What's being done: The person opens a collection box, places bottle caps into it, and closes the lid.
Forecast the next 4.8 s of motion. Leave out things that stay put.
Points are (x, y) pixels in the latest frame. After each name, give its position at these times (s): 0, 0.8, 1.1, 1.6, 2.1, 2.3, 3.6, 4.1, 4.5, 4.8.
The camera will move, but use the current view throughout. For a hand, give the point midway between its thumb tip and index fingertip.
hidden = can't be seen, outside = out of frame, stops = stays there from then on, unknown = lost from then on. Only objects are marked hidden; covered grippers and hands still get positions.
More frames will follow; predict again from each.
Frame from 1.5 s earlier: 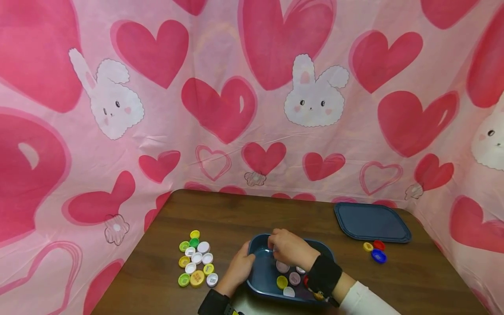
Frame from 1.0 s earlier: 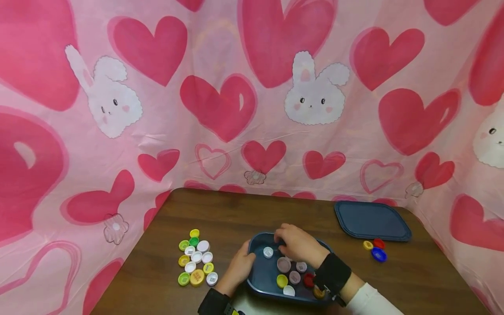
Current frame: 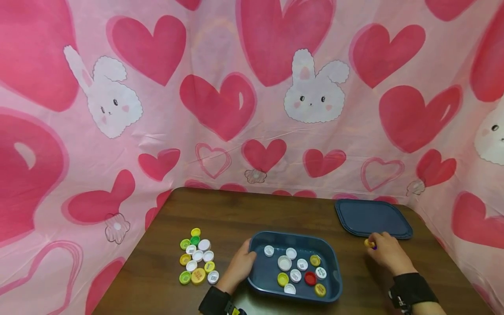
blue bottle cap: (374, 246) (378, 249) (375, 243) (338, 228) (295, 236) (284, 245) (267, 263) stops
right hand: (368, 249) (374, 253) (370, 247) (332, 233) (289, 244) (278, 253) (304, 237) (358, 242) (368, 247) (368, 246)

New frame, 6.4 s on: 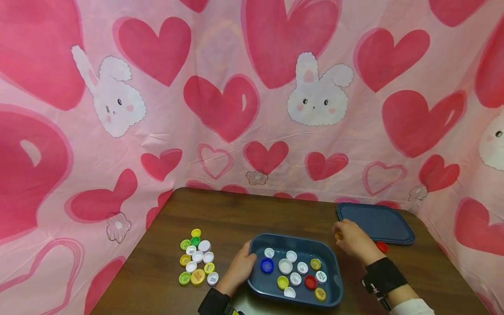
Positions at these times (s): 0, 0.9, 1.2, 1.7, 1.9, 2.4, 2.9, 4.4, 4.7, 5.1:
golden yellow bottle cap: (338, 235) (276, 268) (271, 274) (273, 284) stops
red bottle cap: (382, 247) (382, 247) (382, 247) (382, 247) (382, 247) (381, 246) (381, 245) (335, 236) (310, 240) (274, 258)
right hand: (333, 241) (272, 275) (266, 277) (284, 260) (306, 250) (365, 247) (380, 249) (328, 241) (304, 247) (268, 266)

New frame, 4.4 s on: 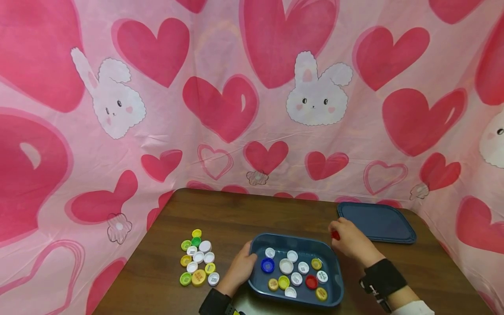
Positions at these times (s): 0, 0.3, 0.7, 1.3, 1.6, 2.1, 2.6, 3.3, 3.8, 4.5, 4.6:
red bottle cap: (335, 235) (311, 240) (274, 258) (264, 271) (261, 282) stops
right hand: (329, 240) (304, 246) (268, 266) (257, 279) (262, 270) (287, 253) (317, 251) (329, 266) (332, 269) stops

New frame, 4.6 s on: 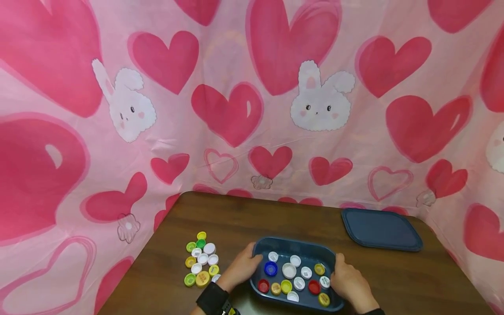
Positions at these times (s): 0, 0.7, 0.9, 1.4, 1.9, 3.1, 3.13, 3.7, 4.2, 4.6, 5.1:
bright yellow bottle cap: (202, 235) hidden hidden hidden hidden (279, 249) (280, 250) (283, 259) stops
left hand: (258, 251) (212, 229) (204, 231) (202, 235) (208, 232) (280, 256) (281, 257) (283, 255) (236, 233) (206, 237) (199, 243)

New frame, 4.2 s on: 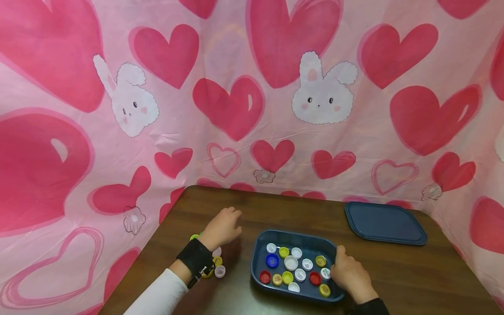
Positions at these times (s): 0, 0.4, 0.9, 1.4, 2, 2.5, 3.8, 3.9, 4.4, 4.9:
dark green bottle cap: (205, 235) (205, 234) (206, 233) (207, 233) (213, 228) (241, 227) hidden hidden (280, 267) (280, 267)
left hand: (238, 226) (209, 230) (202, 236) (204, 239) (210, 233) (240, 233) (284, 272) (284, 271) (258, 239) (214, 232)

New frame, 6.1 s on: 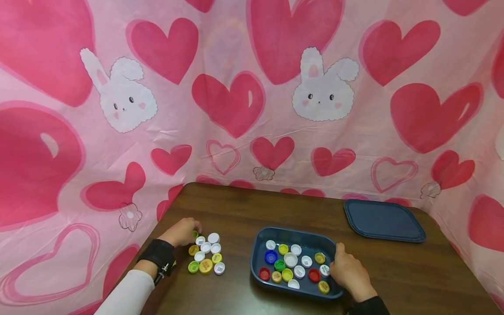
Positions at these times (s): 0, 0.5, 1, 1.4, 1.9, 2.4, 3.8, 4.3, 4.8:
lime green bottle cap: (194, 234) (217, 221) (265, 236) (273, 252) (274, 256) stops
plain white bottle cap: (213, 238) (213, 238) (213, 238) (213, 238) (213, 238) (213, 238) (215, 237) (216, 236) (222, 229)
left hand: (194, 240) (216, 227) (264, 244) (274, 260) (272, 268) (268, 258) (215, 239) (215, 241) (219, 236)

